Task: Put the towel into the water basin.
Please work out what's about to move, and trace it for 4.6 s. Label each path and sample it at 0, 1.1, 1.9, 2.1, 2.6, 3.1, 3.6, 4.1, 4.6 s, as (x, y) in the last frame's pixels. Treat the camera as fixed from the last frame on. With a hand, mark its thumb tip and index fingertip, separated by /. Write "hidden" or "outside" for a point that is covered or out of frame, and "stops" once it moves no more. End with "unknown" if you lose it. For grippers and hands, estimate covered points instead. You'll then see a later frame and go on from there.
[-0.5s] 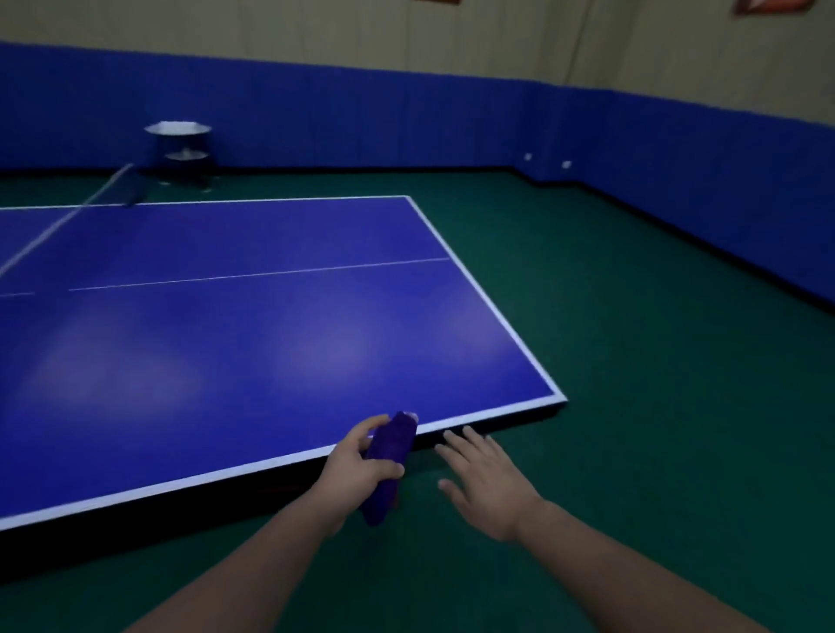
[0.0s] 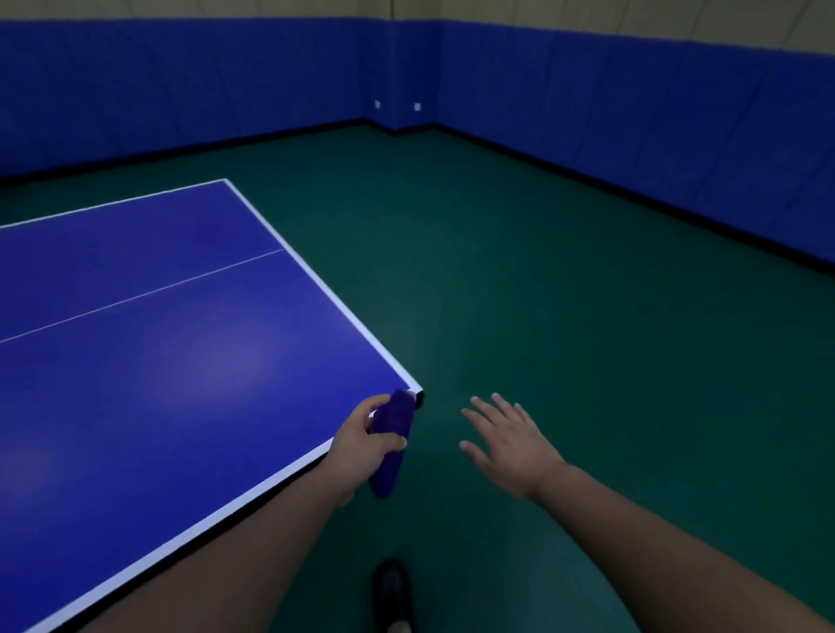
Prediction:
folded purple towel: (391, 442) (448, 214) (338, 149) (323, 142) (251, 123) (169, 115) (97, 121) (9, 126) outside
left hand: (404, 441)/(393, 398) (454, 212)/(443, 201) (342, 146)/(330, 140) (326, 140)/(316, 135) (254, 121)/(240, 117) (172, 113)/(157, 110) (100, 120)/(88, 118) (13, 124)/(0, 125) outside
right hand: (462, 438)/(464, 401) (475, 213)/(469, 206) (355, 136)/(347, 143) (337, 130)/(330, 138) (262, 116)/(254, 118) (185, 109)/(177, 109) (109, 111)/(102, 114) (24, 114)/(15, 116) outside

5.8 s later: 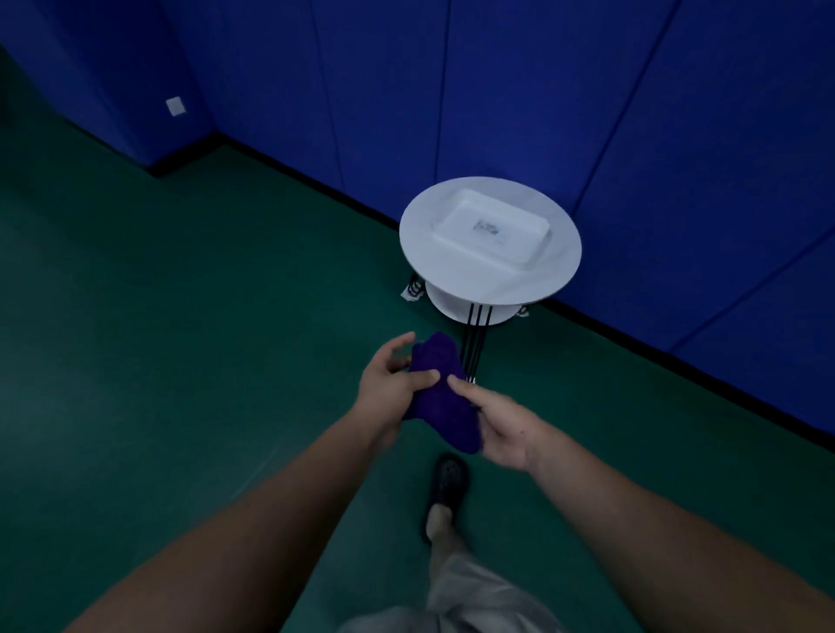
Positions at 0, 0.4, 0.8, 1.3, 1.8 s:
folded purple towel: (442, 392) (454, 252) (469, 205) (486, 208) (487, 224)
left hand: (437, 377)/(417, 337) (442, 247)/(435, 229) (457, 200)/(457, 186) (477, 202)/(478, 193) (480, 228)/(485, 217)
right hand: (447, 382)/(432, 388) (465, 250)/(482, 228) (488, 209)/(483, 196) (504, 212)/(501, 207) (488, 238)/(494, 231)

